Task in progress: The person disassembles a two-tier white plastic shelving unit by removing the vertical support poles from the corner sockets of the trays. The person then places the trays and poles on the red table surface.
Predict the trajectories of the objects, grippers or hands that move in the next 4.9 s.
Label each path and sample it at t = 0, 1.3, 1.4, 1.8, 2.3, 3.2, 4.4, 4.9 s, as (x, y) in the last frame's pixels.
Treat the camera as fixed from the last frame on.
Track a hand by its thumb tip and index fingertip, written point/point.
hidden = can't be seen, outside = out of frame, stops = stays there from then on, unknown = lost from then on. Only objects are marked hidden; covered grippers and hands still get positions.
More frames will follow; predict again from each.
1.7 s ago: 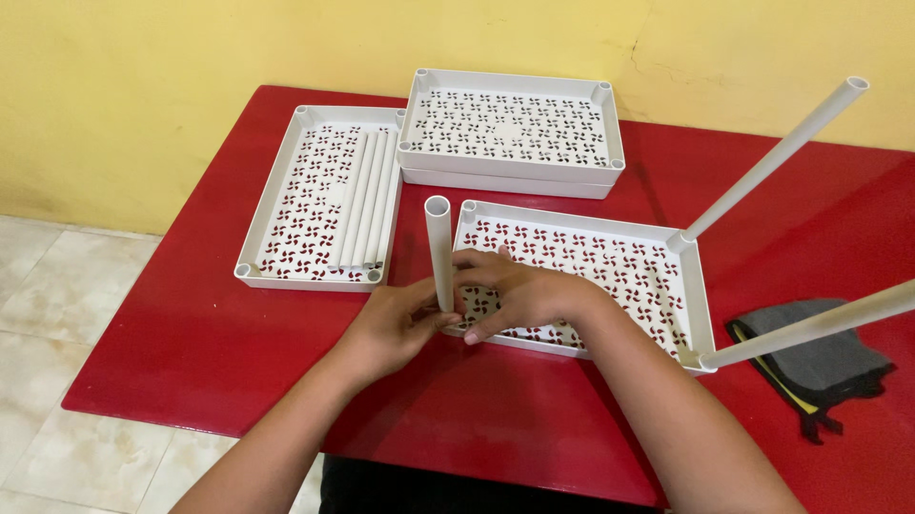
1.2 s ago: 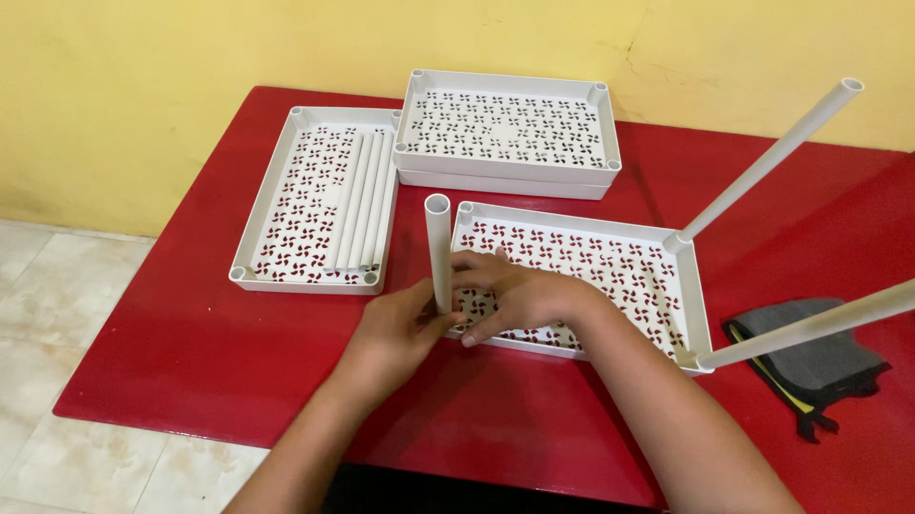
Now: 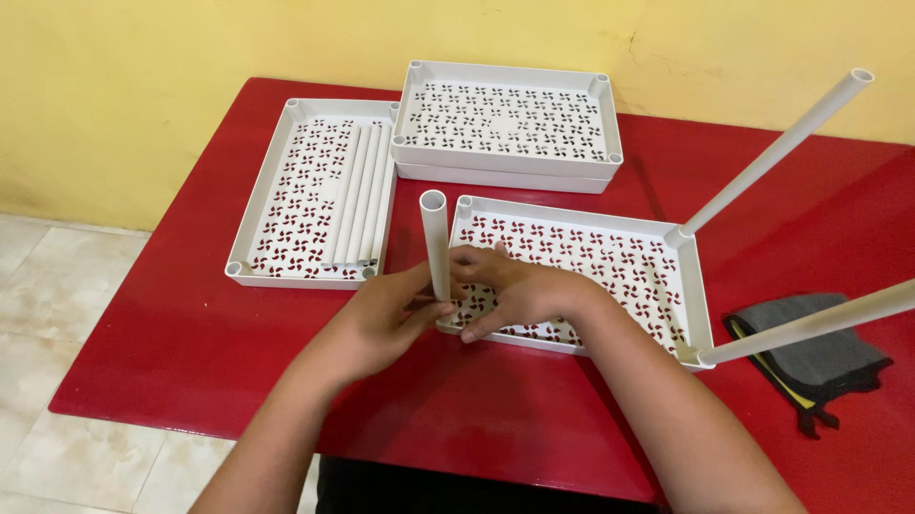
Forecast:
white plastic pole: (437, 248) (440, 245) (439, 244) (439, 245) (438, 243) (437, 242) (303, 160) (320, 190)
left hand: (448, 310)/(460, 278) (453, 301)/(451, 277) (456, 300)/(450, 275) (449, 307)/(462, 281) (458, 301)/(447, 275) (450, 306)/(452, 283) (321, 220)/(296, 215) (324, 229)/(299, 214)
right hand: (467, 345)/(438, 281) (470, 347)/(436, 289) (469, 348)/(435, 288) (470, 347)/(441, 287) (470, 348)/(439, 288) (471, 348)/(438, 289) (469, 347)/(439, 301) (469, 348)/(438, 304)

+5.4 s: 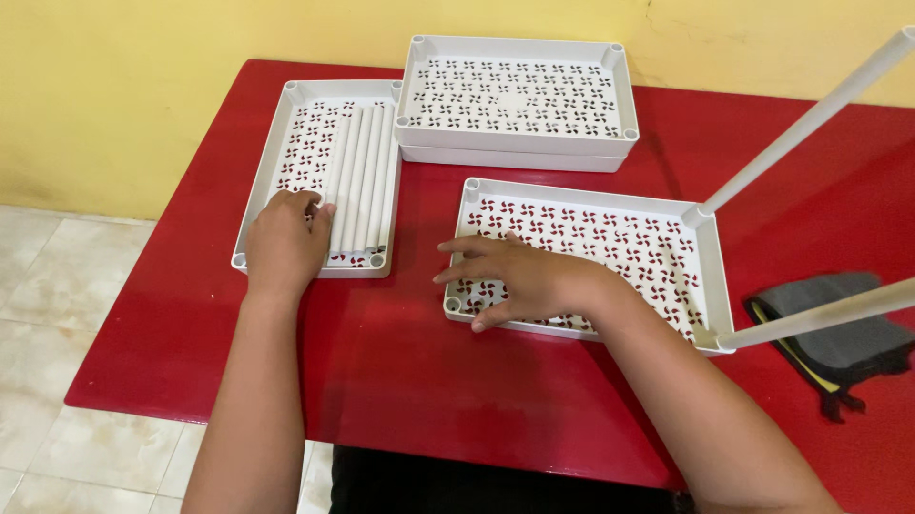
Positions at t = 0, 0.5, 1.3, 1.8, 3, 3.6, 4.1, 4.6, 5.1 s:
white plastic pole: (826, 314) (826, 314) outside outside outside outside (914, 281) outside outside
left hand: (328, 207)/(314, 201) (441, 235)/(439, 209) (696, 356)/(683, 282) (697, 354)/(684, 286) (696, 349)/(686, 281) stops
right hand: (476, 333)/(436, 281) (695, 280)/(717, 217) (795, 323)/(794, 309) (801, 299)/(788, 337) (761, 322)/(793, 312) (761, 296)/(794, 329) (794, 307)/(819, 337) (773, 292)/(787, 316) (812, 290)/(793, 316)

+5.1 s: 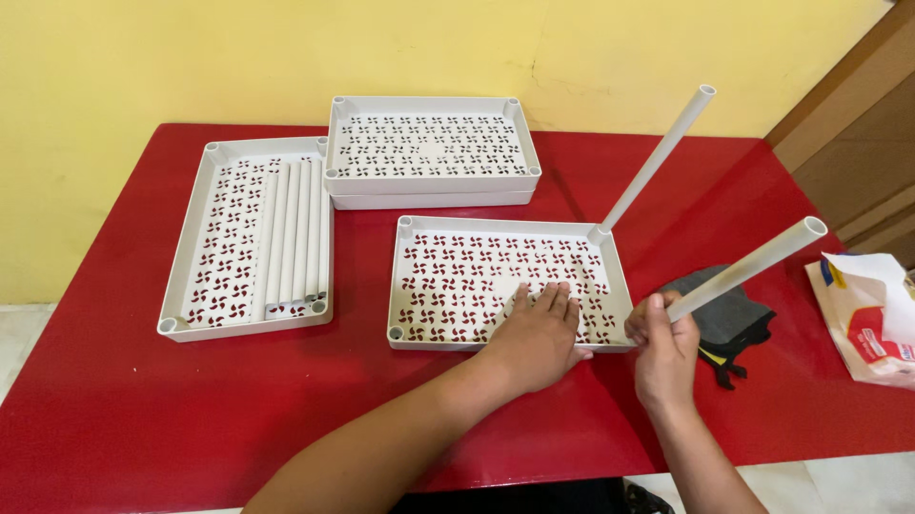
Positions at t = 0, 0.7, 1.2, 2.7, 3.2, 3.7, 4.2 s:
white plastic pole: (731, 278) (562, 240) (293, 185) (256, 235) stops
white plastic pole: (656, 158) (656, 158) (656, 158) (656, 158) (656, 158) (656, 158) (602, 168)
white perforated plastic tray: (509, 284) (509, 284) (509, 284) (509, 284) (468, 320) (480, 311) (478, 306)
left hand: (589, 354)/(573, 298) (557, 275)/(564, 276) (308, 221)/(304, 230) (239, 244)/(230, 251) (248, 232)/(236, 219) (498, 279)/(480, 224) (546, 287)/(527, 228)
right hand: (659, 295)/(651, 318) (567, 275)/(551, 257) (443, 338)/(431, 273) (443, 361)/(433, 347) (432, 405)/(403, 378) (568, 229)/(601, 190) (577, 190)/(566, 208)

